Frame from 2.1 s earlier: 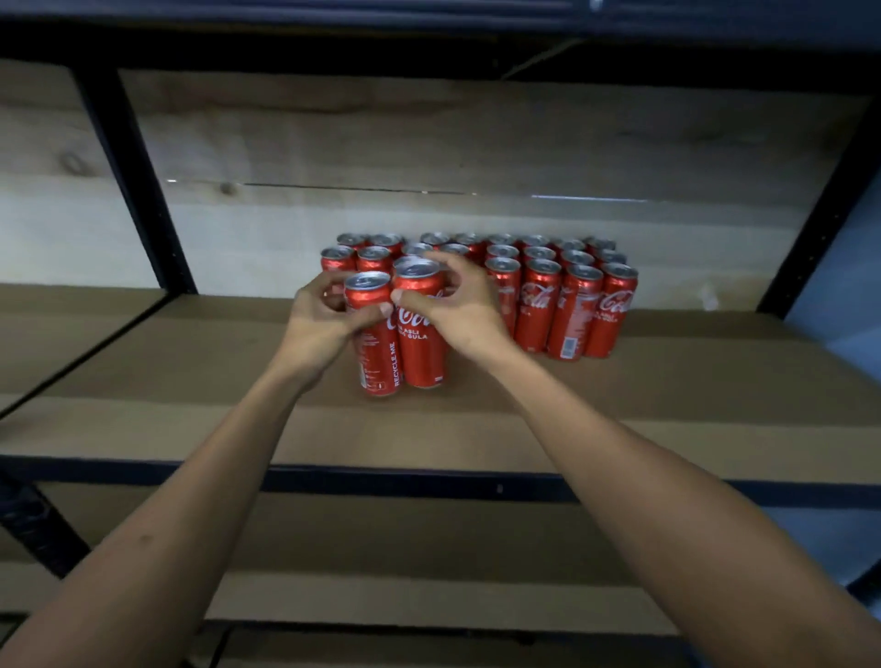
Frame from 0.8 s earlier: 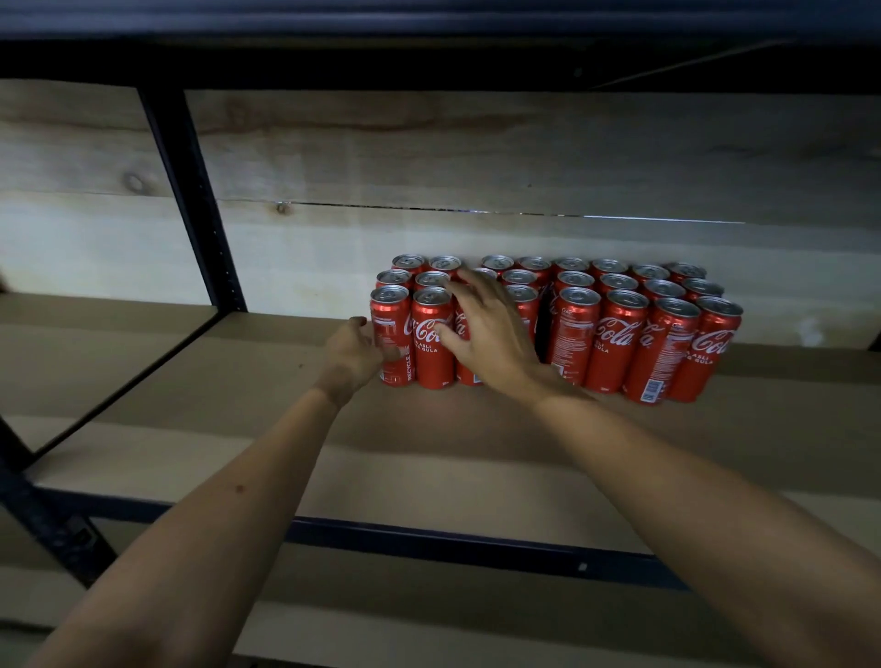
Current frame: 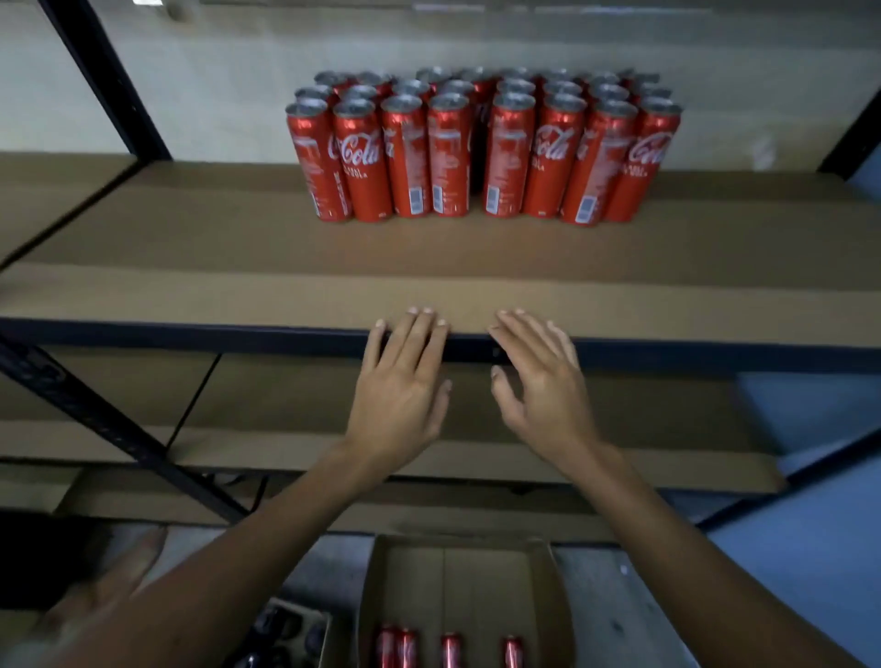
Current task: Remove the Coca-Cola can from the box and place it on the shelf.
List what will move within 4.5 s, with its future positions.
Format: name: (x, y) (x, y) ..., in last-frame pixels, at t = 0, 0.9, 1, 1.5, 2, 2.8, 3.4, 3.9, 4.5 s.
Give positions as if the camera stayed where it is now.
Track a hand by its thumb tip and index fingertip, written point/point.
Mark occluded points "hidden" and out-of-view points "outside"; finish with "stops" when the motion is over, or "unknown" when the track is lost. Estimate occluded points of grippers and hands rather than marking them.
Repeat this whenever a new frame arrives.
red Coca-Cola can: (452, 652) (452, 652) (452, 652) (457, 657) (455, 664) (457, 658) (455, 630) (474, 567) (543, 414)
red Coca-Cola can: (513, 653) (513, 653) (513, 653) (507, 659) (507, 657) (498, 658) (509, 635) (528, 569) (615, 410)
left hand: (442, 379)/(438, 328) (445, 619)/(446, 604) (447, 630)/(448, 615) (454, 658)/(455, 630) outside/(448, 633) outside/(458, 648) (470, 649)/(453, 618) (490, 590)/(473, 539) (569, 420)/(556, 361)
right hand: (501, 364)/(494, 331) (513, 626)/(509, 607) (512, 632)/(510, 617) outside/(510, 637) (501, 666)/(513, 638) outside/(499, 651) (496, 653)/(515, 623) (514, 592)/(533, 553) (583, 410)/(610, 359)

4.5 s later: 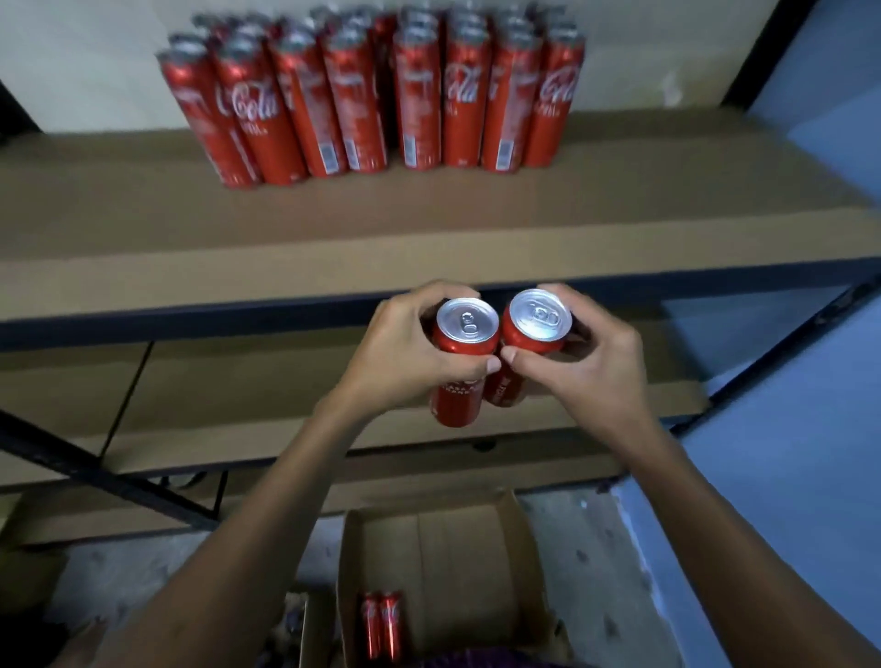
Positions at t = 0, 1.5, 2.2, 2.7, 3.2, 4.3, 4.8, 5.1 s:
red Coca-Cola can: (461, 361) (427, 110) (413, 126) stops
red Coca-Cola can: (523, 346) (475, 122) stops
red Coca-Cola can: (370, 625) (370, 625) (370, 625) (370, 625) (370, 625) (378, 616) (397, 615) (415, 597)
red Coca-Cola can: (392, 625) (392, 625) (392, 625) (392, 625) (392, 625) (401, 604) (439, 608) (451, 599)
left hand: (492, 366)/(477, 311) (448, 121)/(411, 27) (407, 286)/(405, 276) (358, 523)/(360, 514) (371, 583)/(371, 580) (375, 594)/(370, 586) (407, 603)/(395, 583) (421, 613)/(415, 583)
right hand: (505, 354)/(526, 303) (454, 119)/(491, 63) (480, 288)/(479, 276) (425, 500)/(424, 484) (408, 574)/(407, 559) (398, 604)/(403, 592) (439, 617)/(447, 591) (448, 612)/(451, 584)

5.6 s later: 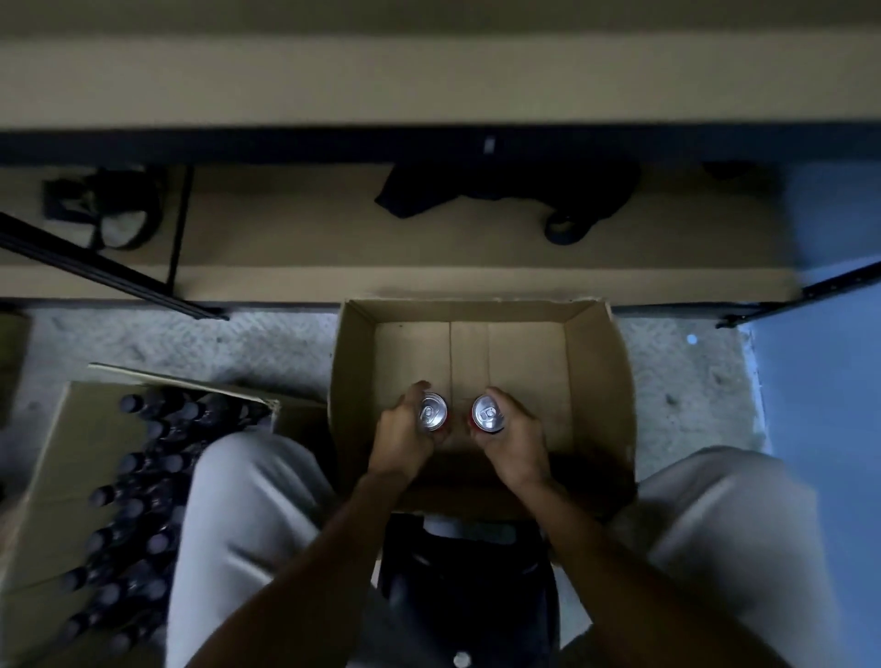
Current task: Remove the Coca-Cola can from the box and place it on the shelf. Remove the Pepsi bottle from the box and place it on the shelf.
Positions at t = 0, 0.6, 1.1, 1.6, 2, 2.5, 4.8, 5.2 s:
shallow open cardboard box: (480, 405) (480, 405) (480, 405) hidden hidden hidden (474, 399) (543, 421)
left hand: (450, 437)/(428, 387) (498, 335)/(445, 106) unknown
right hand: (472, 432)/(485, 394) (568, 308)/(649, 68) unknown

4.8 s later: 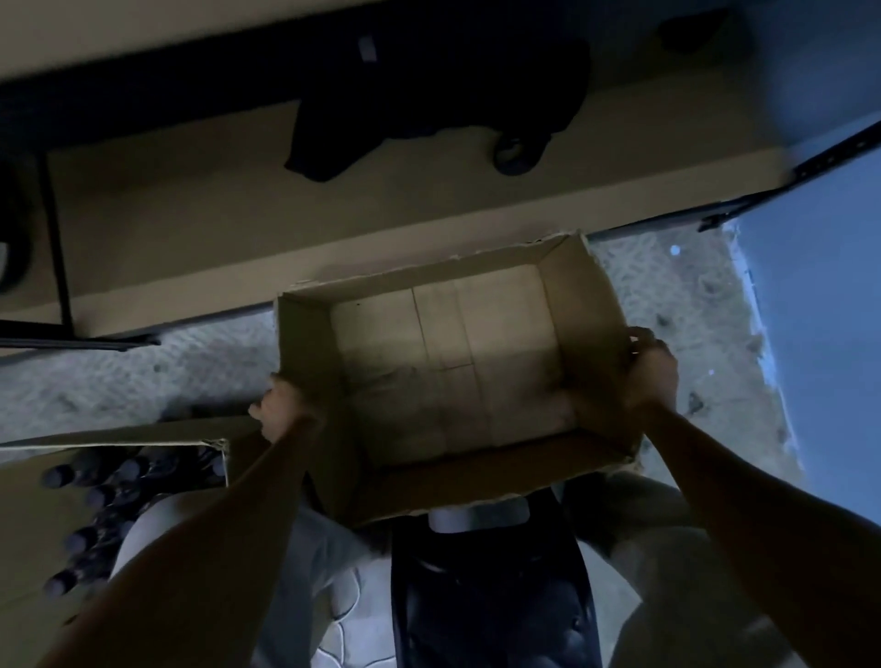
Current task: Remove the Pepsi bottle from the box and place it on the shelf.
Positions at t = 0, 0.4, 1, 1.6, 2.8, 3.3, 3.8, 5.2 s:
shallow open cardboard box: (454, 375) (522, 385) (661, 405) (745, 454) (820, 455) (784, 409) stops
cardboard box of Pepsi bottles: (148, 505) (148, 505) (148, 505) (148, 505) (148, 505) (148, 505) (148, 505) (153, 587)

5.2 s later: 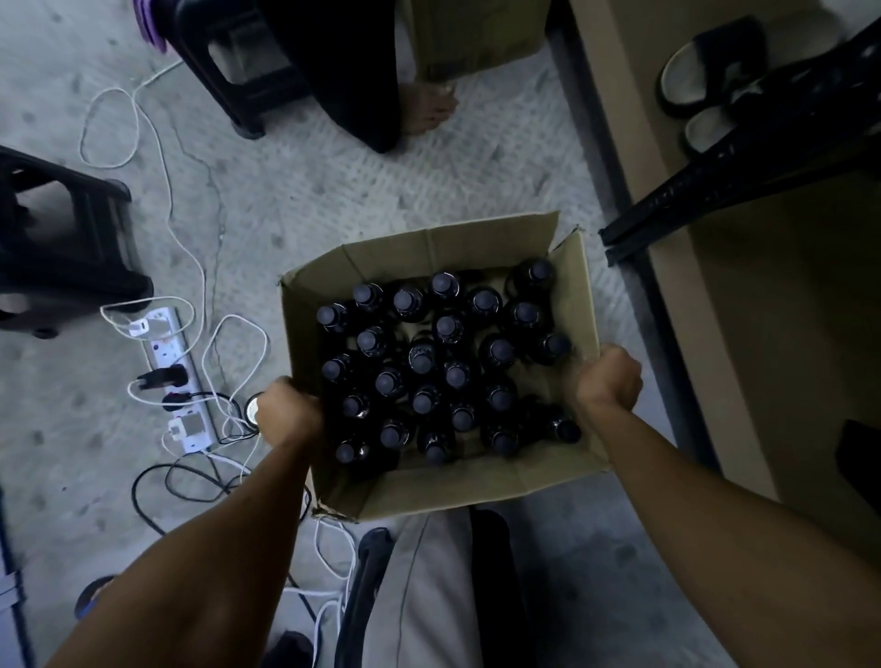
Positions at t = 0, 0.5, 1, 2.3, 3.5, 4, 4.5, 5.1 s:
cardboard box of Pepsi bottles: (443, 365) (465, 377) (520, 404) outside outside outside outside (655, 654)
Pepsi bottle with black cap: hidden hidden hidden hidden hidden hidden (688, 588) (668, 564)
left hand: (304, 400)/(299, 396) (339, 401)/(337, 392) (382, 384)/(388, 375) (612, 559)/(625, 562) (668, 516)/(665, 504) (679, 513)/(669, 506) (673, 543)/(707, 523) (652, 570)/(681, 556)
right hand: (597, 363)/(593, 367) (593, 385)/(596, 389) (642, 464)/(639, 468) outside outside outside outside (671, 658)/(693, 643)

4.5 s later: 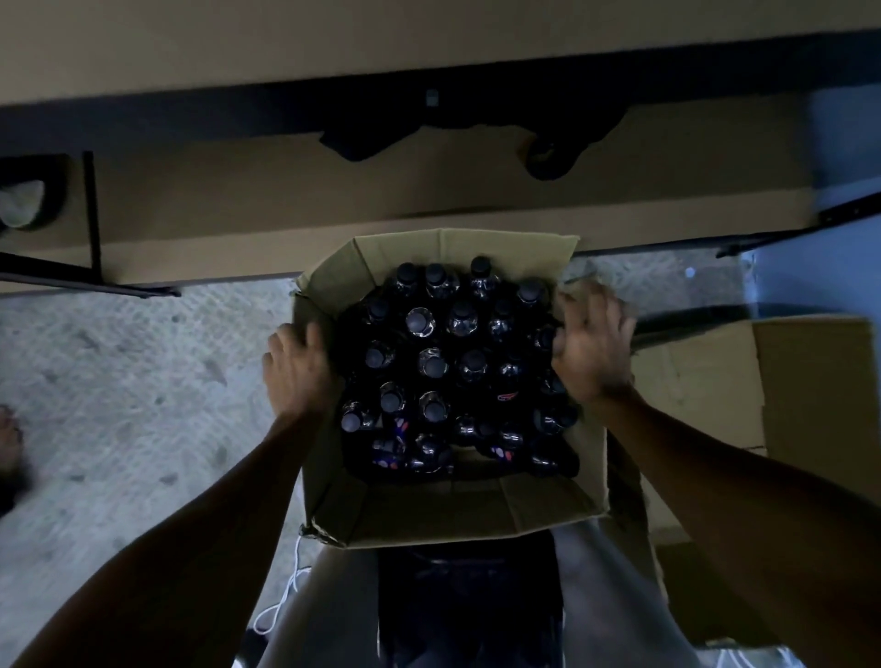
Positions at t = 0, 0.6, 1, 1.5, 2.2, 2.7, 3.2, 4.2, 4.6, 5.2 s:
Pepsi bottle with black cap: (379, 361) (380, 358) (390, 345) (389, 351) (380, 396) (396, 418) hidden hidden hidden hidden
Pepsi bottle with black cap: (474, 369) (475, 366) (466, 357) (455, 365) (467, 400) (534, 445) hidden hidden hidden hidden
left hand: (320, 373)/(308, 338) (389, 371)/(386, 338) (405, 352)/(385, 322) (408, 356)/(387, 323) (402, 365)/(397, 358) (432, 354)/(421, 335) unknown
right hand: (564, 338)/(570, 296) (468, 374)/(470, 345) (453, 368)/(468, 342) (439, 382)/(457, 345) (445, 384)/(471, 341) (503, 386)/(614, 230) unknown

